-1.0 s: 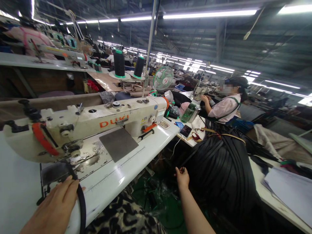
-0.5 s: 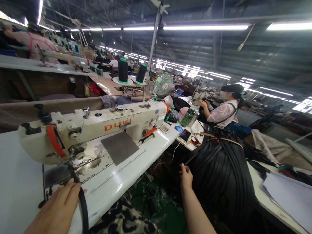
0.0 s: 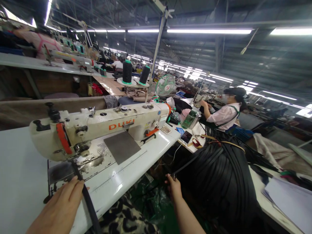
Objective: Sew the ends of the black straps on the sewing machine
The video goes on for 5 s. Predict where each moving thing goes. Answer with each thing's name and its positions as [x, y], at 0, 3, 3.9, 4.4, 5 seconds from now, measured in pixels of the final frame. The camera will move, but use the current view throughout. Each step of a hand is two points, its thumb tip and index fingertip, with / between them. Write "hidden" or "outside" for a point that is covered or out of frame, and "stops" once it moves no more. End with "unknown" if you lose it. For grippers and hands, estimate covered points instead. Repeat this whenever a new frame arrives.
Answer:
black strap: [88, 200] [100, 175] [85, 176] [83, 176] [77, 172]
left hand: [75, 193]/[85, 182] [71, 151]/[71, 142] [73, 148]/[74, 141] [70, 148]/[75, 143] [52, 139]/[51, 145]

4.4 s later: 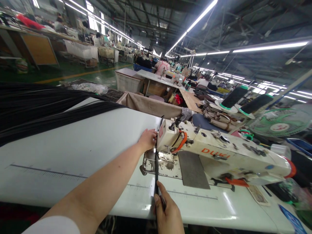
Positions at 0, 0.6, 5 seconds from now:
left hand: [157, 141]/[160, 140] [153, 130]/[152, 133] unknown

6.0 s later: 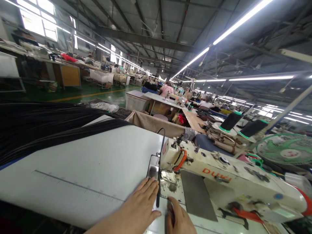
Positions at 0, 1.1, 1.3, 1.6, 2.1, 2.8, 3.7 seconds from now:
black strap: [159, 179] [160, 172] [159, 172] [158, 165] [149, 146] [134, 153] [135, 175]
left hand: [160, 213]/[161, 185] [159, 194]/[160, 177] [157, 189]/[160, 178] [155, 172]/[160, 170] [159, 169]/[161, 166] [152, 177]/[153, 178] [153, 206]/[160, 191]
right hand: [172, 211]/[170, 197] [172, 212]/[170, 199] [173, 212]/[170, 200] [172, 212]/[170, 200] [173, 214]/[171, 201] [173, 214]/[170, 202] [174, 219]/[170, 203]

